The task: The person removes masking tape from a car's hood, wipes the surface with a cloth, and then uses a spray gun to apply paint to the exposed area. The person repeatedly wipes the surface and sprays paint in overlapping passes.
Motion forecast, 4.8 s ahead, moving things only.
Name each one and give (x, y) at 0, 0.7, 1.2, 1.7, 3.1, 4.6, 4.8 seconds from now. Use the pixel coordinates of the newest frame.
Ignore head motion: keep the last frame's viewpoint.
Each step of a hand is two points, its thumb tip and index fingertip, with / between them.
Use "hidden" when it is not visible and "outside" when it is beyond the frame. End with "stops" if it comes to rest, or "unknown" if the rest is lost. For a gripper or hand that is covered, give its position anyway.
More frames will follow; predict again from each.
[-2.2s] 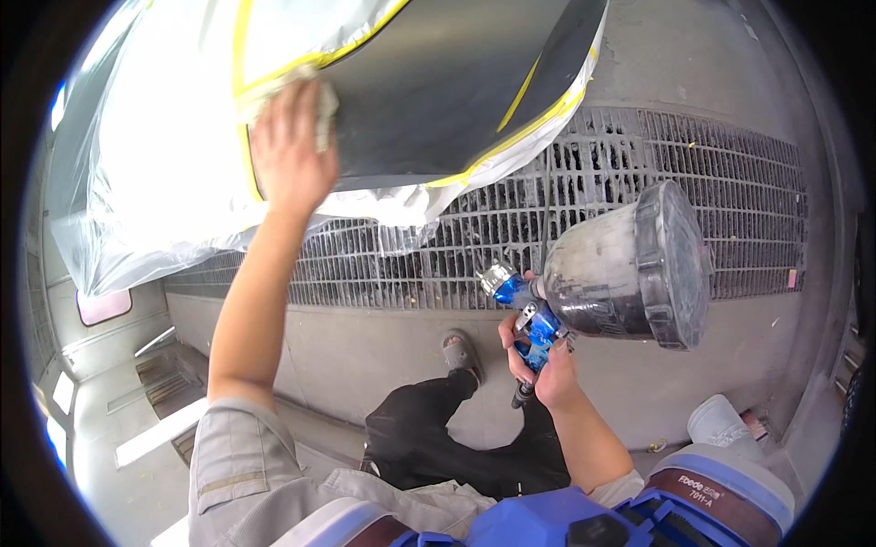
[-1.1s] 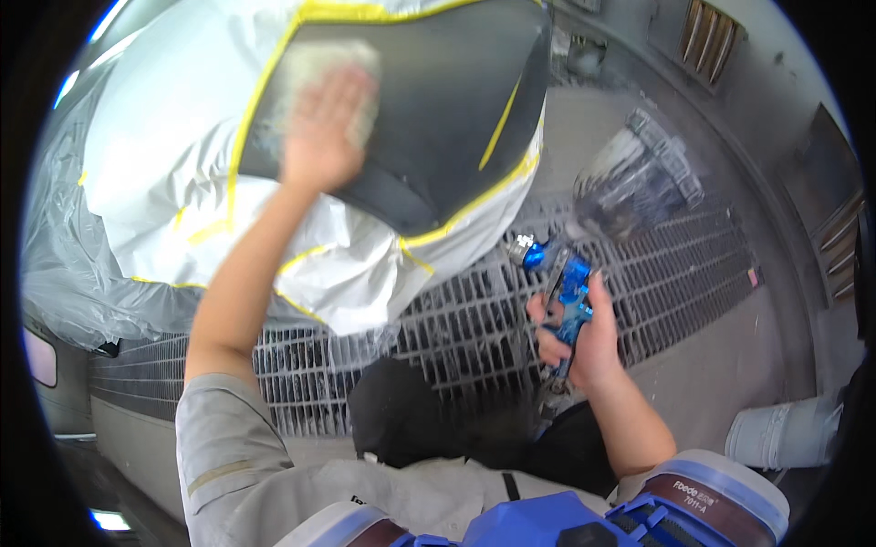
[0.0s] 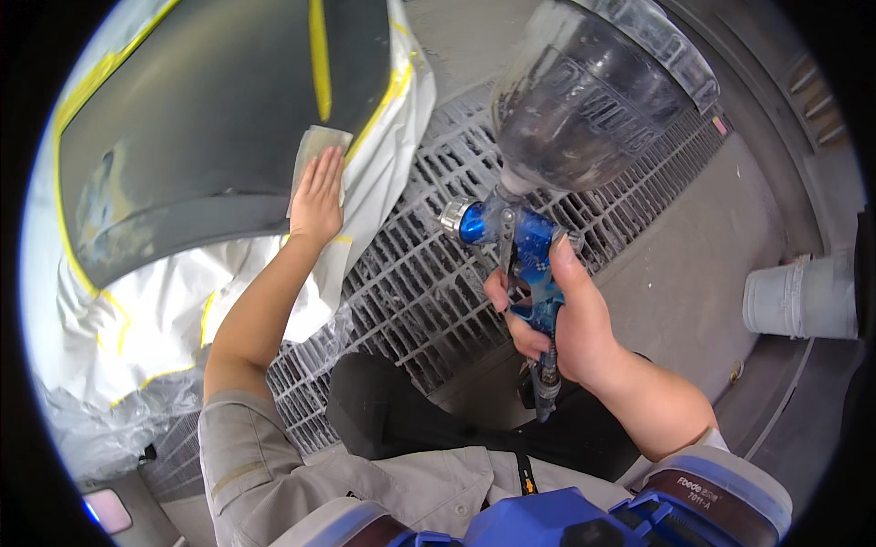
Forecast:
blue spray gun with paint cup: (534, 198) (585, 218) (541, 240) (468, 257) (185, 369) (181, 388) (149, 401)
cream wiping cloth: (319, 153) (322, 141) (147, 210) (105, 257) (360, 450) (363, 434) (349, 441)
air hose: (542, 408) (592, 397) (507, 437) (497, 459) (364, 506) (351, 508) (325, 513)
left hand: (336, 193)/(339, 153) (316, 198)/(333, 165) (198, 234)/(186, 195) (164, 225)/(118, 221) (333, 422)/(352, 409) (345, 409)/(351, 395) (335, 418)/(334, 399)
right hand: (559, 236)/(494, 277) (596, 253)/(553, 303) (585, 278)/(510, 333) (519, 275)/(462, 338) (221, 387)/(234, 402) (212, 414)/(228, 406) (202, 449)/(206, 414)

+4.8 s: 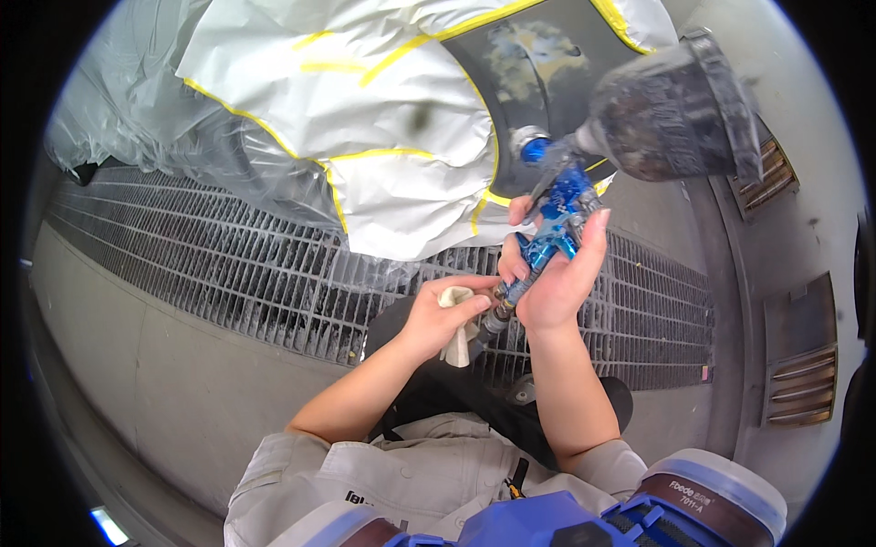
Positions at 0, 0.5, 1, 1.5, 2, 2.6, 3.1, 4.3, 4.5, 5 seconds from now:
blue spray gun with paint cup: (586, 157) (594, 148) (649, 160) (685, 128) (711, 128) (696, 184) (647, 207) (619, 254) (609, 251) (598, 263)
cream wiping cloth: (457, 328) (419, 362) (400, 371) (406, 381) (400, 365) (408, 363) stops
air hose: (478, 345) (476, 362) (514, 366) (577, 355) (606, 342) (614, 359) (580, 375) (541, 396) (536, 395) (528, 398)
left hand: (482, 301)/(489, 290) (444, 327)/(450, 331) (443, 353)/(433, 352) (447, 373)/(427, 367) (432, 357)/(410, 348) (443, 363)/(422, 352) (450, 364)/(430, 355) stops
right hand: (605, 208)/(533, 195) (631, 201)/(543, 189) (674, 214)/(599, 194) (714, 166)/(645, 158) (737, 165)/(684, 141) (714, 223)/(669, 207) (668, 246)/(609, 238) (636, 288)/(575, 275) (619, 281)/(567, 274) (602, 289)/(563, 286)

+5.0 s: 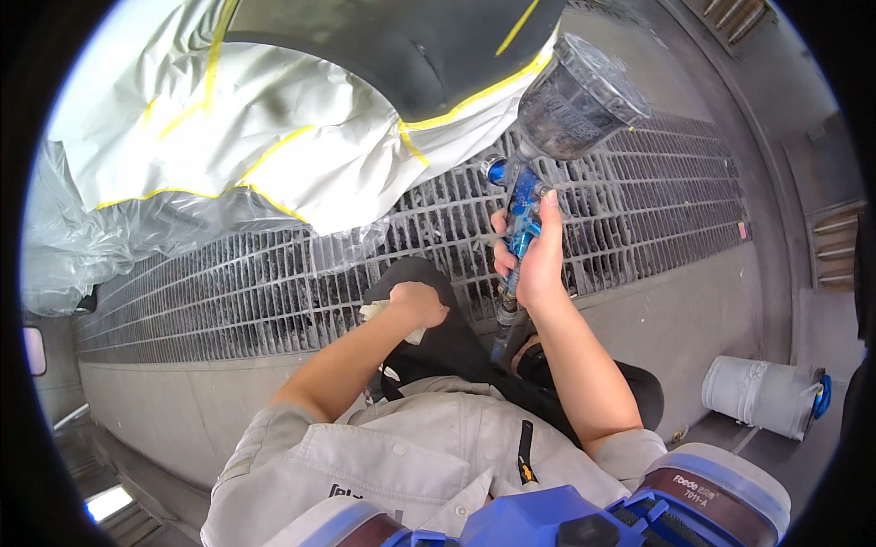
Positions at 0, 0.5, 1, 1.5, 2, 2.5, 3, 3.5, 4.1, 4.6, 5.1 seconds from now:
blue spray gun with paint cup: (537, 157) (560, 148) (593, 129) (612, 114) (573, 119) (604, 125) (617, 111) (585, 73) (579, 84) (627, 110) (606, 102)
cream wiping cloth: (397, 321) (387, 316) (362, 325) (373, 325) (474, 285) (501, 292) (507, 288) (476, 279) (353, 314) (348, 289) (343, 293)
air hose: (498, 349) (538, 335) (558, 328) (566, 322) (541, 323) (543, 329) (558, 310) (504, 310) (493, 287) (529, 295) (509, 305)
left hand: (448, 311)/(423, 307) (436, 304)/(410, 304) (412, 306)/(387, 308) (418, 303)/(393, 305) (503, 243)/(513, 247) (535, 264)/(534, 259) (542, 253)/(545, 252) (515, 235)/(521, 236) (389, 294)/(364, 287) (386, 286)/(359, 279) (377, 289)/(351, 290)
right hand: (553, 189)/(503, 201) (580, 165)/(536, 193) (614, 141)/(562, 157) (640, 136)/(575, 139) (597, 135)/(543, 146) (637, 156)/(566, 154) (647, 151)/(569, 145) (638, 113)/(524, 122) (627, 124)/(517, 123) (650, 154)/(561, 148) (639, 150)/(539, 148)

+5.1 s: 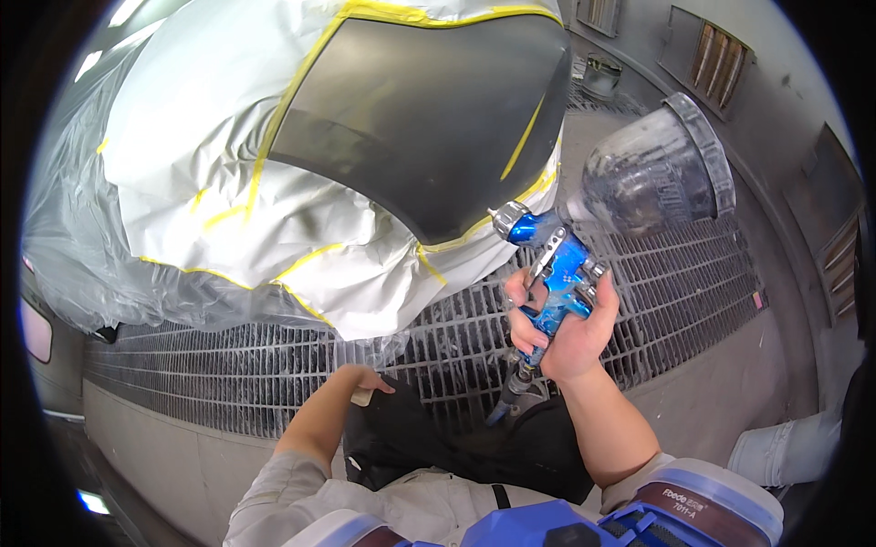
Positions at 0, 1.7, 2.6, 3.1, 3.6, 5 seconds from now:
blue spray gun with paint cup: (582, 226) (571, 233) (505, 232) (499, 223) (525, 249) (449, 239)
cream wiping cloth: (361, 395) hidden (421, 411) (432, 406) (474, 393) (396, 419)
air hose: (497, 413) (491, 412) (438, 452) (437, 432) (491, 423) (386, 454)
right hand: (614, 265)/(524, 277) (603, 268)/(526, 286) (555, 274)/(454, 298) (540, 252)/(459, 276) (544, 260)/(504, 280) (488, 296)/(404, 308)

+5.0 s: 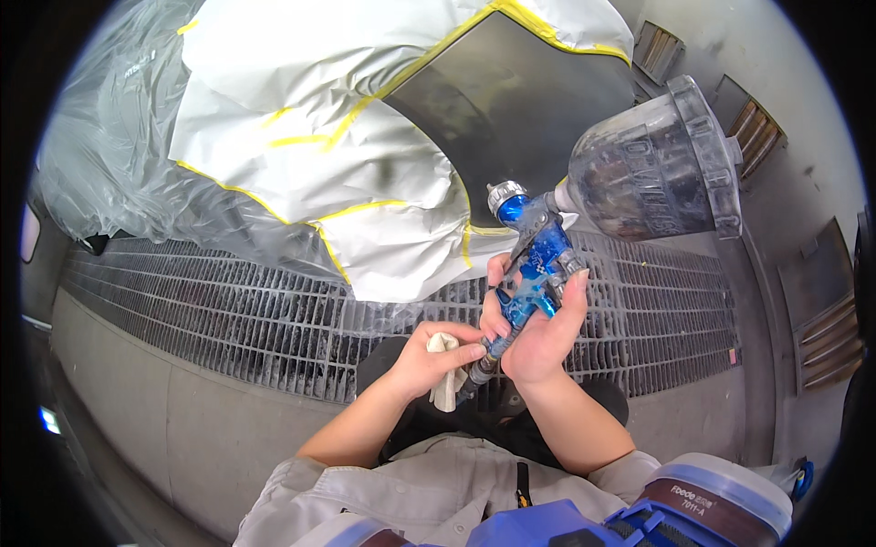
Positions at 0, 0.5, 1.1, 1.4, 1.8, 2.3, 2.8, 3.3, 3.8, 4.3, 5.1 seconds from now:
blue spray gun with paint cup: (568, 219) (506, 195) (548, 250) (555, 243) (556, 237) (551, 259) (577, 269) (601, 275) (625, 273) (649, 245) (598, 195)
cream wiping cloth: (443, 372) (387, 396) (377, 399) (374, 400) (374, 395) (385, 392) (392, 390) stops
air hose: (464, 394) (436, 379) (442, 394) (449, 383) (466, 379) (476, 393) (499, 400) (516, 403) (542, 399) (553, 389) (534, 376)
left hand: (479, 350)/(483, 342) (419, 364)/(418, 373) (411, 379)/(395, 376) (411, 382)/(393, 378) (412, 383)/(396, 375) (418, 382)/(405, 374) (421, 379)/(406, 371) (422, 378)/(406, 371) (419, 377)/(405, 369) (421, 375)/(408, 368) (428, 374)/(414, 368)
right hand: (590, 267)/(508, 265) (535, 235)/(459, 248) (562, 289)/(498, 282) (574, 281)/(505, 269) (571, 268)/(513, 274) (563, 285)/(518, 291) (580, 295)/(542, 302) (604, 298)/(562, 304) (633, 301)/(587, 301) (660, 277)/(610, 273) (634, 228)/(563, 236)

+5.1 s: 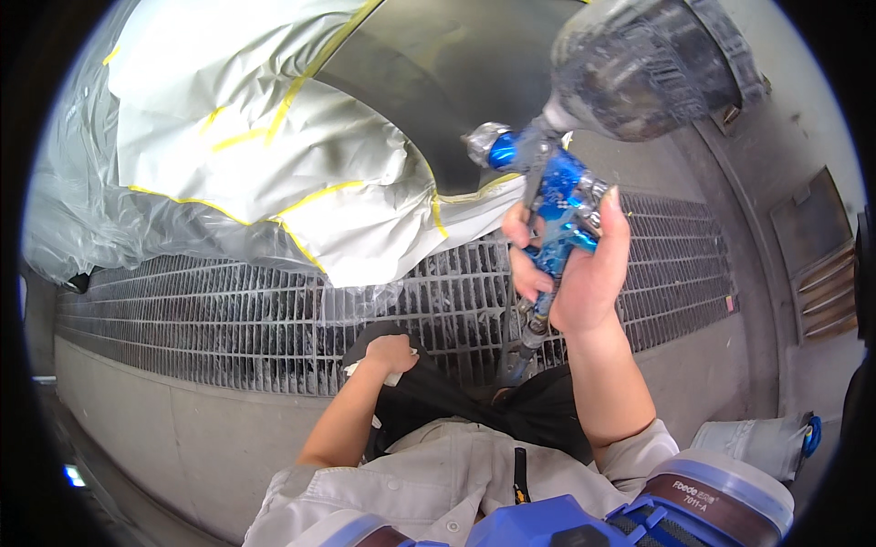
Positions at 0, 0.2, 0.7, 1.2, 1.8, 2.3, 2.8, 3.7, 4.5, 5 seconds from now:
blue spray gun with paint cup: (572, 150) (623, 159) (579, 80) (633, 78) (645, 53) (662, 58) (692, 69) (666, 102) (656, 192) (641, 213)
cream wiping cloth: (383, 375) (384, 375) (391, 374) (387, 371) (379, 374) (440, 381) (480, 379) (508, 362) (478, 383) (468, 387)
air hose: (515, 372) (510, 364) (493, 360) (538, 365) (599, 335) (601, 318) (591, 306) (569, 350) (555, 366) (559, 377)
left hand: (416, 356)/(401, 352) (415, 358)/(401, 353) (419, 357)/(404, 352) (413, 358)/(400, 353) (405, 361)/(391, 357) (483, 371)/(484, 343) (519, 362)/(513, 329) (532, 369)/(526, 355) (522, 379)/(516, 370) (514, 388)/(508, 378)
right hand: (620, 187)/(534, 204) (651, 200)/(568, 188) (633, 123)/(526, 127) (680, 119)/(588, 115) (690, 64)/(622, 62) (700, 76)/(633, 73) (719, 86)/(660, 73) (696, 133)/(634, 145) (676, 219)/(618, 226) (662, 228)/(613, 241)

